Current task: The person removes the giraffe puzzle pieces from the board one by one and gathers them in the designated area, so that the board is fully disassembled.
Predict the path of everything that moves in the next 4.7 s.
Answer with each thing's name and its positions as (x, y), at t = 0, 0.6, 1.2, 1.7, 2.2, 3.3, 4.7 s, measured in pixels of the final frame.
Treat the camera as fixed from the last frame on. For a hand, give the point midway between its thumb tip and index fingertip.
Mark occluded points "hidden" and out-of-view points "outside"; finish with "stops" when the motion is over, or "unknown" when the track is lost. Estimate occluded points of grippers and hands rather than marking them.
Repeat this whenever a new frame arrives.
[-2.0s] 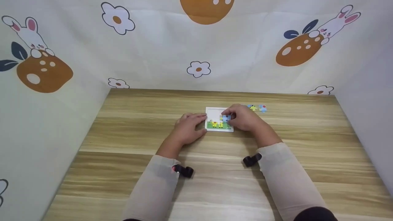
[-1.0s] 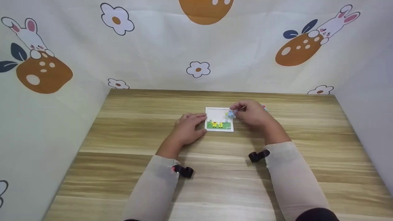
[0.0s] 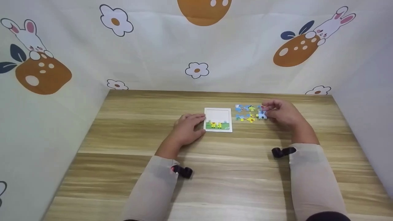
green puzzle piece with a yellow patch: (209, 125) (209, 125) (209, 125) (209, 125) (209, 125) (209, 124) (237, 122)
right hand: (261, 111) (263, 113) (259, 109) (223, 111) (207, 118) (207, 128) (236, 125)

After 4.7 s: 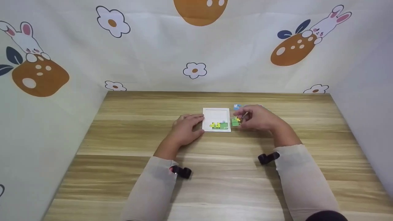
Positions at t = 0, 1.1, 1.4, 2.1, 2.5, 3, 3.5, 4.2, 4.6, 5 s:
puzzle piece with yellow giraffe legs: (216, 126) (216, 126) (216, 126) (216, 126) (215, 126) (215, 126) (216, 125) (214, 127) (215, 125) (239, 120)
right hand: (234, 124) (237, 129) (233, 125) (213, 127) (214, 128) (213, 129) (214, 128) (213, 130) (215, 127) (238, 122)

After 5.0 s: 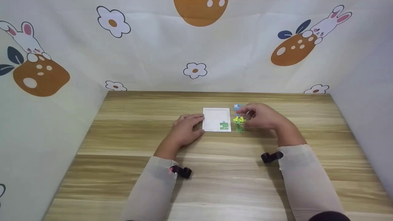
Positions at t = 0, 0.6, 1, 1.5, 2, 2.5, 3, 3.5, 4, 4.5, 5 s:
puzzle piece with yellow giraffe legs: (239, 120) (251, 126) stops
green corner puzzle piece: (224, 126) (224, 126) (224, 126) (224, 126) (224, 126) (224, 126) (224, 125) (224, 125) (223, 125) (223, 125) (241, 120)
right hand: (238, 122) (251, 127) (250, 128) (245, 123) (225, 123) (222, 126) (221, 129) (222, 129) (222, 128) (222, 127) (238, 122)

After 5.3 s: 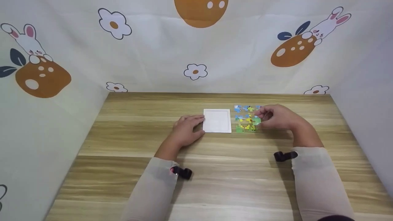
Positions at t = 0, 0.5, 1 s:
green corner puzzle piece: (256, 121) (264, 126) (264, 127)
right hand: (255, 123) (263, 128) (262, 129)

